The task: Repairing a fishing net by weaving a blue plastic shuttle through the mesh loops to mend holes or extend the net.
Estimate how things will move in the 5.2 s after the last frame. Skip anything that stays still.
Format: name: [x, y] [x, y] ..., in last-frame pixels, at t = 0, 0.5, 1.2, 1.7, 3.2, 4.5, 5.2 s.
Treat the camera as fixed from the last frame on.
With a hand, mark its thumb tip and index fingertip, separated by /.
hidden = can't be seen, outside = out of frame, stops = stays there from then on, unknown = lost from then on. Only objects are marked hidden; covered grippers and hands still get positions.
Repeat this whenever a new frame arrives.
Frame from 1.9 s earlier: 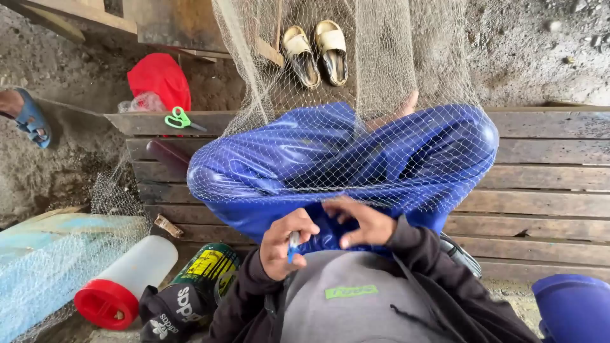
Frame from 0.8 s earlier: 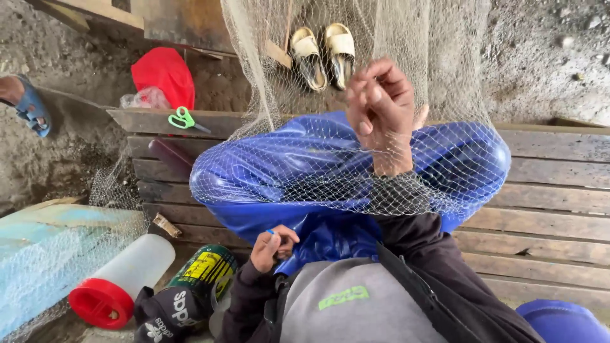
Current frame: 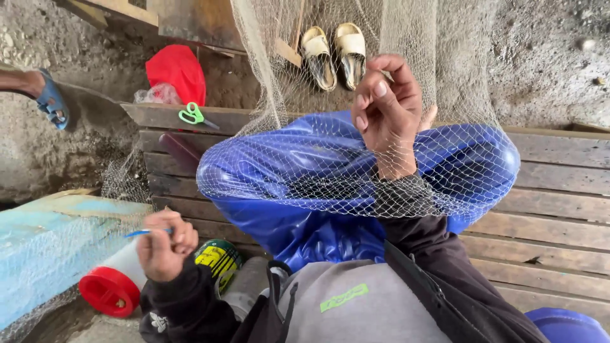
blue plastic netting shuttle: [157, 232] [184, 183] [347, 92] [377, 111] [276, 233] [226, 209] [304, 164]
white mesh fishing net: [370, 114] [372, 119] [392, 128] [377, 127] [384, 122] [370, 134] [371, 145]
left hand: [149, 233]/[171, 215] [184, 183]/[190, 169] [349, 96]/[362, 84] [397, 117]/[403, 107] [288, 216]/[289, 242] [228, 209]/[237, 205] [309, 151]/[322, 138]
right hand: [377, 82]/[375, 65] [395, 87]/[387, 86] [404, 101]/[397, 99] [390, 107]/[389, 105] [401, 112]/[400, 115] [394, 124]/[393, 124] [398, 127]/[399, 126]

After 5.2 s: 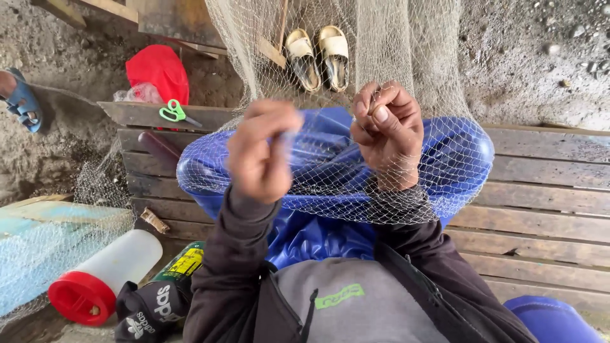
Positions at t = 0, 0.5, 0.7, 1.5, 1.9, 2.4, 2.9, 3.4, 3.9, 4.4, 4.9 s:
blue plastic netting shuttle: [284, 143] [61, 267] [151, 220] [323, 95] [333, 93] [370, 130] [306, 135] [317, 171] [288, 216] [256, 205] [303, 183]
white mesh fishing net: [348, 116] [337, 124] [343, 117] [352, 115] [349, 113] [339, 113] [345, 118] [352, 118] [349, 112] [345, 114] [343, 117]
left hand: [289, 130]/[302, 116] [32, 269]/[43, 285] [155, 217]/[158, 221] [320, 97]/[336, 87] [339, 101]/[353, 85] [398, 155]/[391, 166] [312, 110]/[321, 119] [343, 172]/[344, 158] [294, 219]/[296, 207] [266, 210]/[289, 214] [303, 176]/[320, 154]
right hand: [377, 109]/[378, 110] [387, 102]/[391, 95] [394, 98]/[394, 100] [386, 106]/[383, 108] [370, 110]/[367, 112] [365, 100]/[354, 99] [372, 92]/[374, 101] [370, 96]/[377, 100] [369, 96]/[370, 98] [366, 96]/[363, 101] [350, 129]/[349, 127]

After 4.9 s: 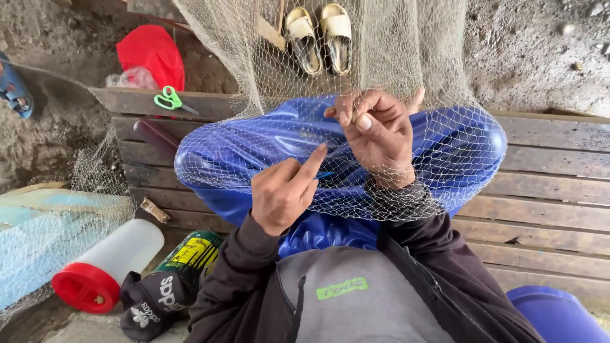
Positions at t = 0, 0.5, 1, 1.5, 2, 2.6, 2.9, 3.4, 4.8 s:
blue plastic netting shuttle: [307, 176] [304, 172] [304, 174] [311, 172] [305, 171] [157, 237] [287, 149] [327, 113] [337, 173]
white mesh fishing net: [351, 107] [347, 110] [347, 112] [352, 110] [352, 107] [359, 117] stops
left hand: [307, 168]/[326, 147] [303, 166]/[321, 146] [303, 166]/[324, 149] [313, 163]/[333, 145] [306, 163]/[312, 139] [167, 236]/[174, 224] [281, 153]/[296, 141] [328, 116]/[343, 99] [353, 202]/[357, 159]
right hand: [359, 120]/[357, 118] [359, 119]/[358, 120] [366, 120]/[361, 117] [367, 116]/[362, 117] [377, 99]/[373, 98] [376, 117]/[376, 118] [371, 126]/[371, 123] [371, 124]/[365, 121] [384, 97]/[388, 97]

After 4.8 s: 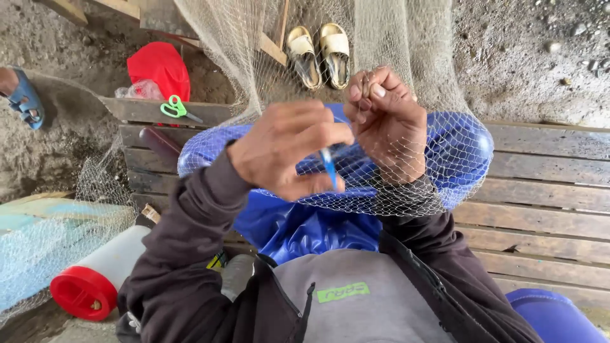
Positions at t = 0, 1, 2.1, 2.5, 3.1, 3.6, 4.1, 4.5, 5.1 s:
blue plastic netting shuttle: [326, 157] [244, 184] [310, 184] [300, 181] [289, 178] [292, 181] [301, 179] [278, 171] [288, 108]
left hand: [341, 184]/[345, 146] [255, 186]/[281, 193] [305, 175]/[325, 157] [304, 174]/[312, 152] [298, 177]/[298, 155] [300, 179]/[305, 158] [306, 175]/[313, 154] [280, 170]/[287, 154] [319, 100]/[306, 93]
right hand: [370, 92]/[373, 91] [365, 92]/[361, 93] [352, 115]/[350, 115] [367, 109]/[363, 105] [362, 122]/[361, 125] [358, 120]/[357, 122] [377, 88]/[368, 87] [375, 85]/[375, 85] [368, 104]/[370, 103]

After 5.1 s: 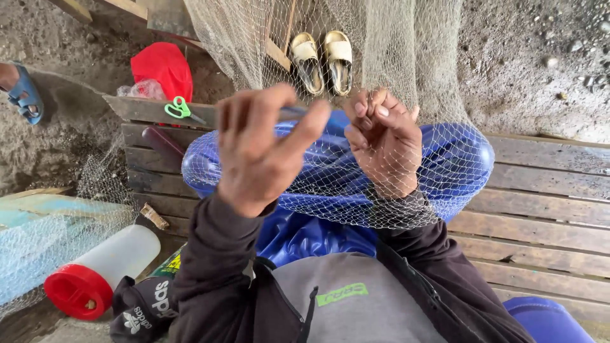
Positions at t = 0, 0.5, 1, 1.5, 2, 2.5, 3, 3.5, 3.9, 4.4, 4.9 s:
blue plastic netting shuttle: [297, 112] [338, 94] [333, 88] [334, 88] [375, 120] [322, 120] [350, 176] [277, 191] [206, 206] hidden hidden
left hand: [328, 106]/[316, 99] [341, 101]/[350, 86] [337, 94]/[343, 80] [341, 96]/[341, 79] [403, 130]/[390, 129] [332, 108]/[332, 105] [371, 183]/[372, 153] [289, 188]/[280, 187] [216, 220]/[247, 225] [308, 169]/[324, 148] [299, 154]/[318, 135]
right hand: [375, 112]/[377, 110] [378, 113]/[375, 116] [381, 112]/[377, 107] [377, 114]/[375, 118] [371, 109]/[379, 112] [376, 103]/[381, 110] [382, 97]/[381, 104] [382, 92]/[380, 95] [376, 91]/[374, 99] [359, 108]/[357, 107] [359, 117]/[358, 113]

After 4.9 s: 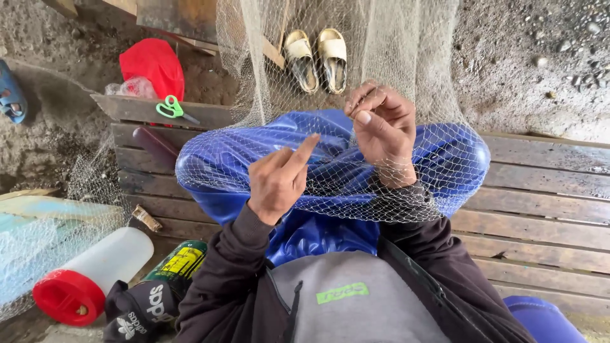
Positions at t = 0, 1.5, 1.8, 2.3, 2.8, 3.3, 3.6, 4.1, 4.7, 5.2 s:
blue plastic netting shuttle: hidden [325, 98] [323, 83] [327, 124] [289, 214] [304, 202] [304, 196] [302, 189] [299, 198] [302, 197]
left hand: [297, 154]/[317, 134] [352, 95]/[358, 98] [348, 90]/[353, 97] [344, 130]/[348, 131] [291, 198]/[305, 175] [302, 186]/[322, 170] [303, 183]/[320, 167] [300, 176]/[317, 160] [303, 180]/[315, 157] [309, 181]/[318, 158]
right hand: [359, 116]/[358, 112] [358, 105]/[359, 106] [360, 108]/[360, 107] [368, 102]/[367, 100] [345, 128]/[342, 124] [346, 139]/[343, 136] [345, 137]/[343, 135] [347, 127]/[344, 127] [366, 95]/[364, 94] [368, 99]/[363, 91]

